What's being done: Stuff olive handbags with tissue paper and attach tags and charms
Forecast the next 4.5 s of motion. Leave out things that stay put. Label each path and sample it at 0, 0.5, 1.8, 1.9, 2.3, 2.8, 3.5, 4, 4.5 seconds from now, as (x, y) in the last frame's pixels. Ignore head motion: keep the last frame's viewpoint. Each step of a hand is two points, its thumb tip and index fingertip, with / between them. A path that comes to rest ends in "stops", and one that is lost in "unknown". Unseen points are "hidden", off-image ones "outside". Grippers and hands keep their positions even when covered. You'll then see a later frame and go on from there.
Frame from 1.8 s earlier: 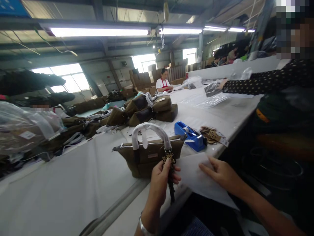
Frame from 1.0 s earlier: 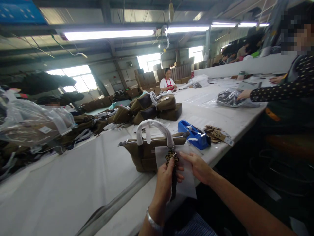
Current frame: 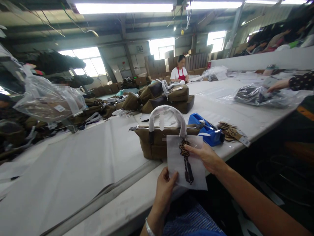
white tissue paper sheet: (185, 162) (185, 160) (185, 153) (183, 154) (181, 150) (178, 147) (177, 150) (176, 148) (175, 147)
leopard-print tassel charm: (186, 158) (186, 157) (183, 149) (181, 149) hidden hidden hidden hidden hidden
left hand: (177, 171)/(176, 168) (176, 156)/(180, 152) (186, 151)/(185, 147) (184, 151)/(184, 146) (179, 151)/(175, 140) (175, 150)/(172, 139) (174, 154)/(167, 140) (170, 155)/(173, 148) (174, 158)/(178, 148)
right hand: (185, 145)/(183, 139) (185, 145)/(183, 138) (183, 159)/(187, 159) (186, 158)/(186, 157) (182, 148)/(183, 155) (178, 148)/(177, 155) (177, 148)/(179, 158) (177, 150)/(178, 160) (177, 150)/(178, 161)

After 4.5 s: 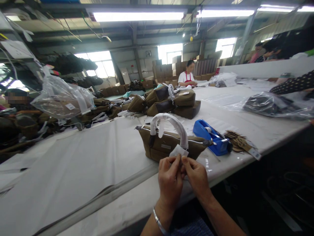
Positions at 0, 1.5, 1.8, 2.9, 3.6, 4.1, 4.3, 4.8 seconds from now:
white tissue paper sheet: (179, 154) (180, 166) (181, 166) (180, 168) (180, 169) (180, 171) (180, 172) (183, 174)
left hand: (177, 166)/(182, 155) (182, 161)/(180, 163) (182, 161)/(180, 163) (183, 163)/(182, 163) (182, 163)/(181, 164) (182, 164)/(182, 165) (182, 165)/(185, 165) (185, 164)/(188, 163)
right hand: (181, 157)/(181, 169) (226, 131)/(224, 133) (231, 145)/(230, 148) (194, 170)/(192, 171) (185, 154)/(188, 161) (186, 153)/(190, 160) (185, 153)/(193, 164) (192, 157)/(186, 158)

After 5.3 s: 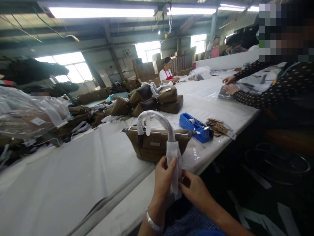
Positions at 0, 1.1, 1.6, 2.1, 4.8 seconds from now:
white tissue paper sheet: (175, 167) (171, 168) (172, 165) (172, 166) (169, 162)
left hand: (176, 158)/(175, 161) (173, 177)/(173, 176) (173, 174)/(173, 173) (172, 174)/(173, 173) unknown
right hand: (177, 183)/(175, 181) (179, 179)/(178, 187) (200, 123)/(202, 125) (208, 131)/(210, 133) (223, 129)/(224, 128)

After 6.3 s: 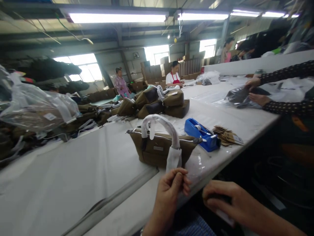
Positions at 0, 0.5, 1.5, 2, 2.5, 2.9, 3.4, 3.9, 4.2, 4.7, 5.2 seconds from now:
olive handbag: (161, 149) (161, 149) (160, 155) (162, 149) (159, 149) (161, 148) (160, 148) (157, 155) stops
brown hang tag with barcode: (223, 214) (170, 219) (171, 164) (159, 166) (153, 168) (159, 162) (159, 159) (150, 157) (153, 156) (151, 159) (152, 161)
left hand: (183, 172)/(188, 173) (154, 166)/(157, 165) unknown
right hand: (206, 200)/(203, 200) (158, 162)/(157, 163) (154, 140)/(153, 141) (161, 163)/(158, 157) unknown

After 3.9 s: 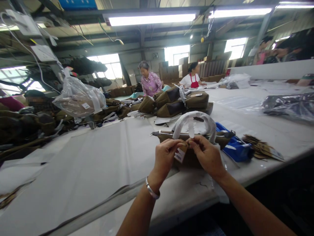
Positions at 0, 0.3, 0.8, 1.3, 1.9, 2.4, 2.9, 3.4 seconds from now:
left hand: (182, 144)/(185, 145) (180, 145)/(184, 140) (183, 145)/(184, 143) (183, 147)/(184, 142) (183, 145)/(181, 142) (183, 148)/(184, 146) (175, 144)/(175, 140) (168, 147)/(161, 141)
right hand: (189, 141)/(189, 142) (188, 143)/(188, 142) (186, 144)/(186, 143) (185, 146)/(186, 146) (186, 143)/(186, 144) (185, 146)/(185, 146) (198, 148)/(193, 143) (219, 151)/(218, 144)

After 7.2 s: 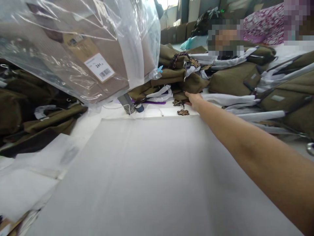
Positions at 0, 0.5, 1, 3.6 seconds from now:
olive handbag: (192, 87) (195, 94) (198, 93) hidden
right hand: (188, 91)/(188, 92) (188, 98)/(187, 98) (192, 95)/(189, 97) unknown

